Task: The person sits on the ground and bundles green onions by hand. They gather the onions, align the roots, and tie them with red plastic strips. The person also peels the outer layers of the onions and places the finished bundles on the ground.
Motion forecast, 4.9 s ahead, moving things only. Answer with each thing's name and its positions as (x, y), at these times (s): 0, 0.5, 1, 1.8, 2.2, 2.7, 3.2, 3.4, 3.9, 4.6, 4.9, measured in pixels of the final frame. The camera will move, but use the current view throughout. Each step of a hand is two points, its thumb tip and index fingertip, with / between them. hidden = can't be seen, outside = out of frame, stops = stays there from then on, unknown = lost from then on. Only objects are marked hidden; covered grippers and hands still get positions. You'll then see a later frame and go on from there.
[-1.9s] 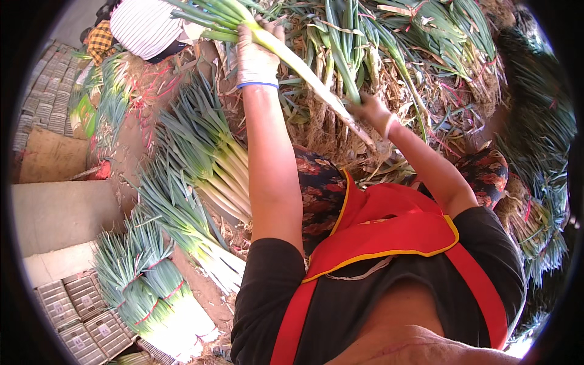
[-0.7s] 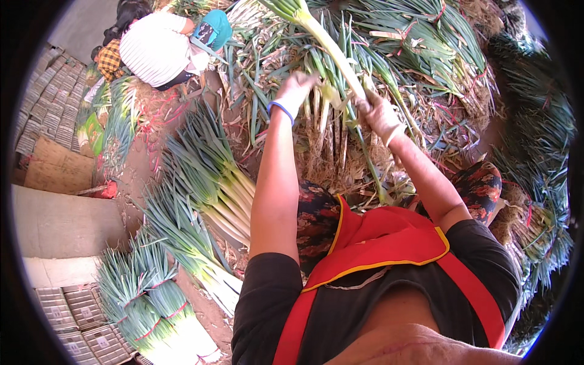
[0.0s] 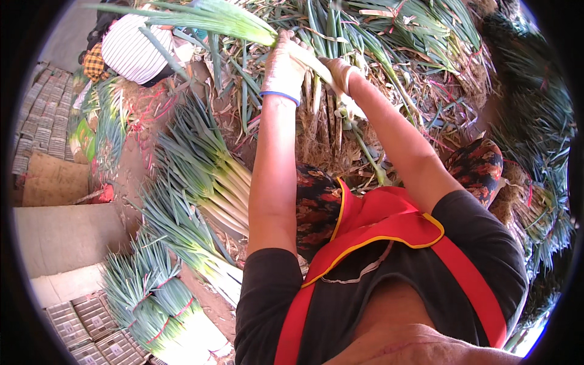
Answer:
long green onion with white stalk: (297, 52) (294, 51) (290, 57) (289, 50) (293, 59) (271, 73) (275, 62) (271, 69) (275, 65) (286, 87) (281, 94)
left hand: (280, 31)/(291, 34) (269, 31)/(282, 35) (258, 34)/(274, 30) (270, 31)/(276, 31) (262, 32)/(268, 35) (217, 53)/(235, 49) (221, 50)/(248, 38) (211, 57)/(242, 40) (224, 48)/(248, 34) (212, 48)/(250, 40) (206, 57)/(233, 45)
right hand: (320, 58)/(317, 75) (314, 62)/(308, 71) (321, 84)/(315, 72) (305, 70)/(309, 61) (318, 56)/(320, 53) (361, 120)/(362, 117) (308, 89)/(308, 82) (304, 80)/(304, 81) (307, 83)/(307, 84) (324, 109)/(316, 98) (344, 141)/(334, 133)

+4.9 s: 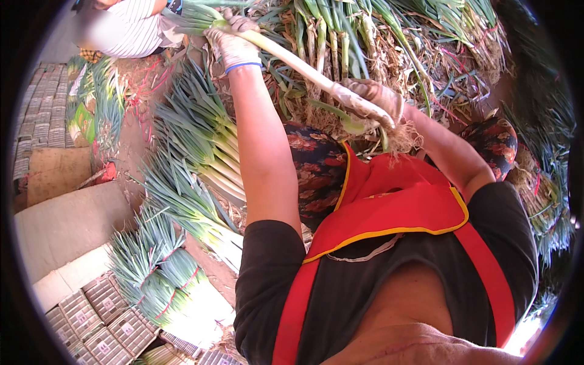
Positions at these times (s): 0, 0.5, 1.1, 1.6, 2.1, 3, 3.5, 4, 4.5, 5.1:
long green onion with white stalk: (281, 53) (310, 38) (270, 53) (268, 50) (289, 14) (234, 137) (233, 135) hidden hidden hidden
green onion with thick leafy top: (401, 38) (401, 38) (401, 38) (401, 38) (401, 38) (401, 38) (413, 17) (439, 12) (524, 49) (395, 52)
left hand: (199, 21)/(228, 6) outside/(279, 5) (209, 33)/(223, 32) (211, 25)/(225, 23) (288, 0)/(285, 1) (255, 141)/(252, 135) (239, 143)/(230, 146) (323, 9)/(329, 16) (392, 27)/(396, 27) outside
right hand: (350, 102)/(339, 93) (367, 62)/(355, 62) (449, 158)/(447, 163) (385, 93)/(378, 68) (342, 58)/(340, 57) (385, 117)/(389, 119) (422, 80)/(431, 77) (373, 56)/(373, 63) (421, 97)/(422, 82) (373, 118)/(380, 108)

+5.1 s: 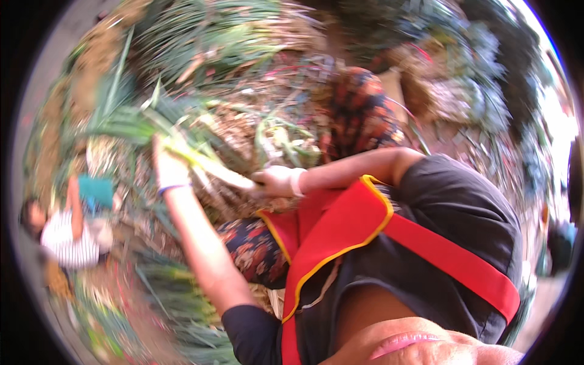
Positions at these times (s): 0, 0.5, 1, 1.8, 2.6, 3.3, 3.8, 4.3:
green onion with thick leafy top: (193, 157) (221, 153) (181, 159) (165, 159) (179, 178) (147, 161) (160, 160) (138, 205)
left hand: (154, 135)/(169, 125) (165, 122)/(182, 116) (146, 145)/(156, 139) (145, 150)/(156, 143) (129, 162)/(135, 155) (146, 151)/(153, 148) (164, 124)/(167, 124) (107, 221)/(111, 218)
right hand: (249, 190)/(250, 177) (185, 143)/(190, 127) (241, 146)/(247, 133) (179, 151)/(180, 158) (282, 200)/(276, 196) (200, 169)/(202, 174) (223, 158)/(220, 162) (287, 151)/(269, 159)

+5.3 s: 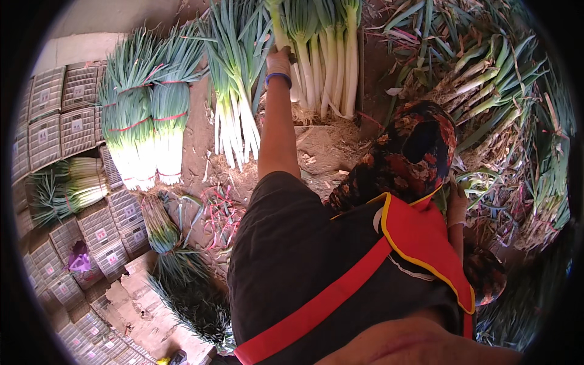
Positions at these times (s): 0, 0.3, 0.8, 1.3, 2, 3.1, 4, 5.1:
green onion with thick leafy top: (282, 44) (287, 58) (281, 53) (281, 53) hidden hidden hidden hidden
green onion with bushy roots: hidden hidden hidden (505, 129) (528, 147) (516, 113) (541, 142) (521, 123)
left hand: (290, 47)/(288, 45) (303, 78)/(285, 71) (291, 87)/(272, 80) (294, 79)/(273, 71) (515, 79)/(513, 71) (540, 87)/(537, 90) (555, 126)/(553, 132) (554, 88)/(554, 100)
right hand: (453, 194)/(452, 178) (448, 192)/(448, 179) (443, 186)/(447, 179) (491, 152)/(496, 157) (517, 153)/(513, 154) (477, 179)/(477, 178) (518, 204)/(506, 187) (505, 152)/(498, 146)

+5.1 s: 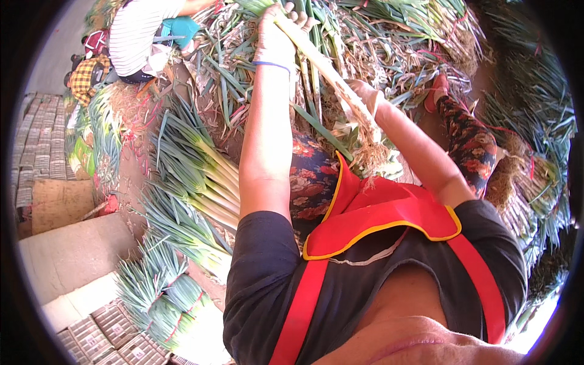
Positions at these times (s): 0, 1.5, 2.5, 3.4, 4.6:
green onion with bushy roots: (312, 55) (297, 51) (214, 187) hidden hidden
green onion with dry outer skin: hidden hidden hidden (372, 31) (302, 50)
left hand: (273, 7)/(287, 8) (280, 17)/(286, 21) (238, 195)/(232, 199) (300, 49)/(295, 43) (266, 10)/(290, 13)
right hand: (331, 84)/(328, 89) (321, 115)/(324, 105) (369, 138)/(375, 138) (380, 99)/(377, 99) (383, 102)/(377, 106)

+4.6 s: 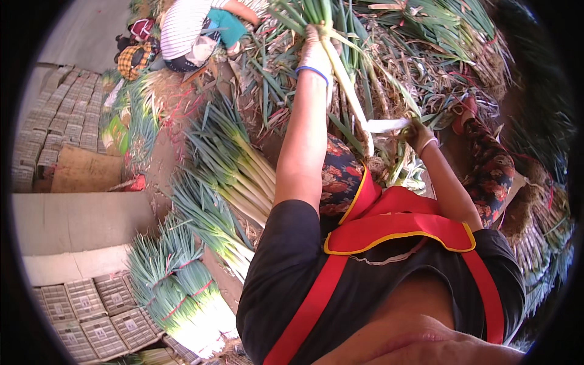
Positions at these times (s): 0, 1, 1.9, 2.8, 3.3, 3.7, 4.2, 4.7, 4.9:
green onion with dry outer skin: (336, 64) (357, 64) (302, 62) (209, 172) (242, 181) (241, 176) hidden hidden hidden
green onion with thick pale stalk: hidden hidden hidden hidden hidden (375, 83) (397, 59) (398, 46) (398, 34)
left hand: (305, 24)/(327, 29) (356, 44)/(359, 47) (295, 36)/(298, 40) (201, 120)/(196, 116) (259, 186)/(253, 190) (256, 186)/(248, 190) (333, 59)/(329, 53) (395, 82)/(398, 81) (392, 96)/(392, 103)
right hand: (410, 120)/(404, 123) (383, 82)/(389, 76) (476, 153)/(473, 154) (407, 76)/(403, 78) (403, 116)/(404, 114) (385, 114)/(387, 100) (409, 101)/(417, 94) (409, 101)/(415, 89) (414, 87)/(421, 73)

